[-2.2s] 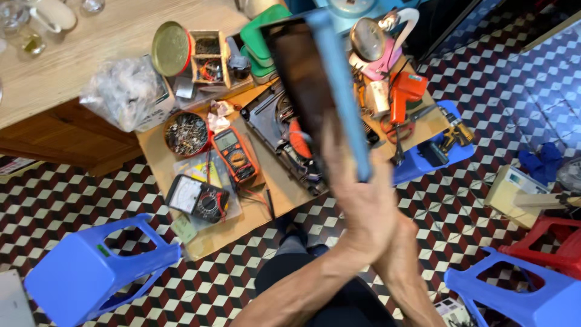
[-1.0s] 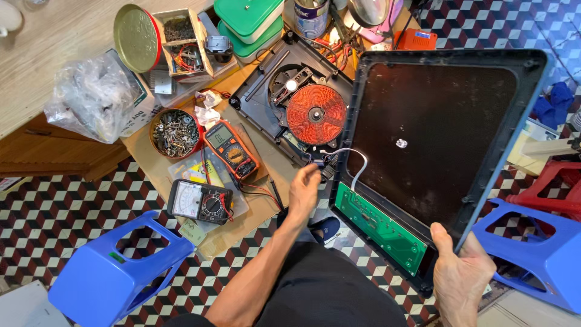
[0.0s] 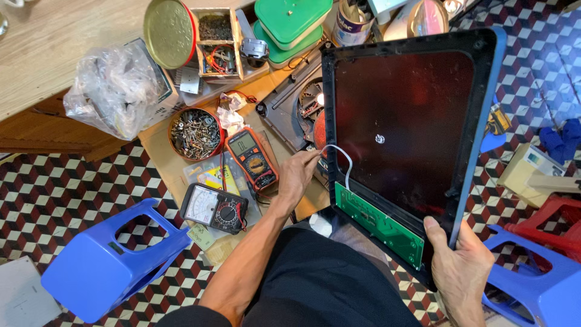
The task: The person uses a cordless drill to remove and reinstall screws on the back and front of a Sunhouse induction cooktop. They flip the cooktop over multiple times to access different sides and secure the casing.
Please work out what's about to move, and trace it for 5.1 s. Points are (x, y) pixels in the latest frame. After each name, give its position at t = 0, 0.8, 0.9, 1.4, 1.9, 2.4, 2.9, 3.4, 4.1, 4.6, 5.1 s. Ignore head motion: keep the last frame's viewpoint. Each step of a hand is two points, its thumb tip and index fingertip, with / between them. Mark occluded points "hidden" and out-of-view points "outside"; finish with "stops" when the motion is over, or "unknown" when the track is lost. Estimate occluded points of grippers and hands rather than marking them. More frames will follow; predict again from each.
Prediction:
black glass cooktop top panel with blue rim: (401, 150) (381, 92) (381, 90) (379, 91) (379, 87) (372, 77) (341, 79) (333, 81) (332, 82) (340, 80) (350, 83)
left hand: (318, 157)/(318, 149) (312, 151)/(313, 147) (311, 154)/(310, 148) (307, 147)/(306, 146) (316, 151)/(316, 152) (311, 148)/(308, 144) (315, 144)/(311, 141) (314, 145)/(311, 140) (312, 149)/(312, 143) (330, 134)/(326, 122) (366, 111)/(365, 91)
right hand: (429, 221)/(431, 217) (423, 158)/(425, 161) (423, 155)/(427, 159) (423, 158)/(426, 164) (422, 159)/(425, 163) (412, 158)/(414, 148) (388, 160)/(392, 134) (385, 154)/(389, 131) (386, 157)/(388, 136) (392, 150)/(397, 128) (398, 154)/(405, 127)

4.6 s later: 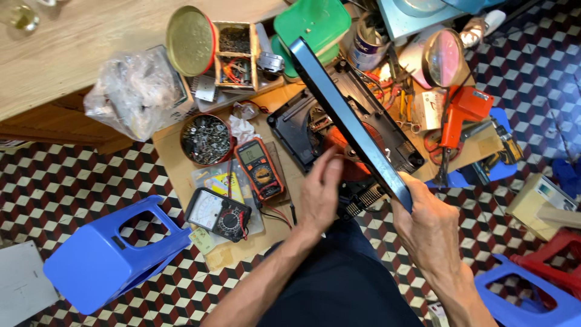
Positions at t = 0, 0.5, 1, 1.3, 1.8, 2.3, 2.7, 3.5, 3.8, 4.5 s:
black glass cooktop top panel with blue rim: (350, 123) (357, 130) (350, 148) (353, 161) (351, 161) (349, 160) (355, 155) (355, 147) stops
yellow and black cordless drill: (504, 150) (504, 150) (504, 150) (504, 150) (504, 150) (504, 150) (504, 150) (504, 146) (504, 146) (528, 167)
left hand: (336, 167)/(333, 151) (372, 159)/(374, 133) (329, 169)/(330, 166) (312, 161)/(308, 160) (309, 154)/(306, 151) (302, 145)/(291, 141) (294, 143)/(289, 137) (412, 175)/(405, 165) (400, 175)/(388, 165) (342, 158)/(326, 150)
right hand: (395, 193)/(402, 173) (401, 197)/(411, 173) (373, 189)/(400, 158) (400, 148)/(410, 143) (394, 160)/(402, 158) (392, 164)/(400, 158) (421, 213)/(433, 208) (485, 169)/(490, 171) (488, 162)/(491, 164) (476, 196)/(468, 186)

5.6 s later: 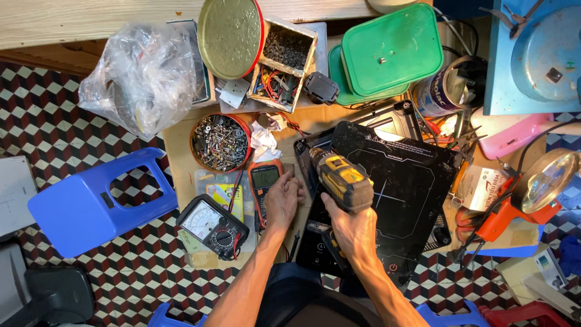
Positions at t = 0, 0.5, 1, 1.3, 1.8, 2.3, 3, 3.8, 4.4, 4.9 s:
yellow and black cordless drill: (343, 182) (365, 227) (353, 199) (336, 179) (359, 204) (388, 243) (468, 300) (580, 272) (520, 202) (545, 211)
left hand: (296, 178)/(292, 170) (285, 162)/(295, 162) (278, 156)/(279, 151) (281, 164)/(284, 163) (287, 160)/(291, 156) (315, 149)/(317, 143) (352, 46)/(353, 37) (437, 249)/(426, 237) (430, 259)/(418, 245) (304, 249)/(301, 241)
right hand: (325, 197)/(333, 189) (339, 240)/(348, 223) (333, 215)/(341, 203) (322, 195)/(328, 185) (337, 220)/(343, 212) (356, 253)/(368, 238) (421, 285)/(432, 271) (561, 263)/(554, 251) (499, 200)/(490, 194) (524, 229)/(517, 223)

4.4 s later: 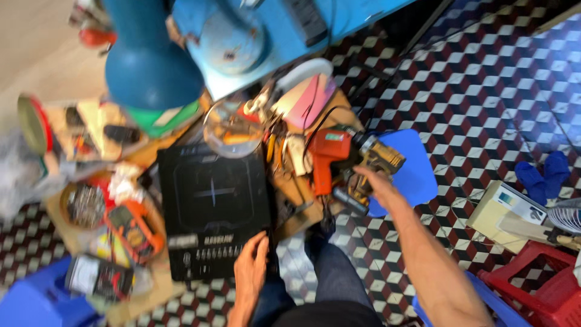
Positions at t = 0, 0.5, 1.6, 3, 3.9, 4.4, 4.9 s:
black glass cooktop top panel with blue rim: (218, 211) (218, 211) (197, 196) (201, 178) (198, 171) (201, 170) (204, 182)
yellow and black cordless drill: (377, 162) (363, 154) stops
left hand: (266, 240)/(264, 232) (161, 267)/(166, 262) (171, 233)/(177, 232) (186, 218)/(178, 221) (197, 241)/(201, 237) (200, 238)/(203, 232) (201, 245)/(213, 253)
right hand: (357, 167)/(360, 166) (342, 181)/(349, 179) (209, 168)/(228, 155) (217, 155)/(230, 141) (264, 187)/(277, 179) (260, 183)/(274, 175) (241, 248)/(247, 239)

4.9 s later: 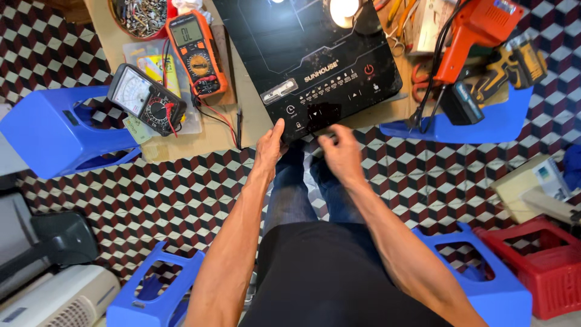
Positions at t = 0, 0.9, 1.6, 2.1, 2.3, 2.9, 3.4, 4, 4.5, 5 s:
black glass cooktop top panel with blue rim: (309, 45) (298, 59) (313, 41) (304, 48) (307, 48) (298, 55) (290, 65) (271, 113) (288, 90) (311, 58)
black plastic cooktop base: hidden hidden hidden hidden hidden (298, 55) (290, 65) (269, 120) (284, 114) (304, 77)
left hand: (278, 122)/(286, 136) (259, 108)/(260, 118) (269, 101)/(267, 111) (266, 108)/(263, 108) (261, 101)/(248, 95) outside outside/(216, 0) (169, 67)/(180, 66) outside/(199, 13) (294, 64)/(313, 10)
right hand: (324, 138)/(329, 132) (391, 104)/(392, 97) (399, 90)/(398, 93) (395, 97)/(407, 85) (377, 102)/(388, 102) (343, 102)/(331, 109) (362, 93)/(351, 100) (351, 88)/(336, 107) (381, 102)/(371, 110) (385, 82)/(379, 97)

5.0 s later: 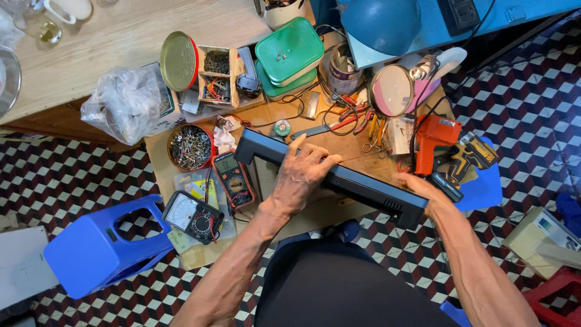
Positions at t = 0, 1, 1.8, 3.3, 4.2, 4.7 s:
black glass cooktop top panel with blue rim: (334, 168) (353, 164) (318, 156) (338, 157) hidden hidden
black plastic cooktop base: (331, 182) (349, 178) (316, 172) (336, 171) (328, 177) (328, 184)
left hand: (329, 181)/(342, 153) (352, 189)/(356, 153) (328, 189)/(335, 151) (338, 183)/(346, 148) (272, 184)/(286, 185) (278, 185)/(283, 196)
right hand: (389, 174)/(386, 184) (534, 214)/(548, 194) (350, 197)/(358, 164) (340, 191)/(351, 153) (354, 181)/(360, 168) (368, 182)/(367, 179)

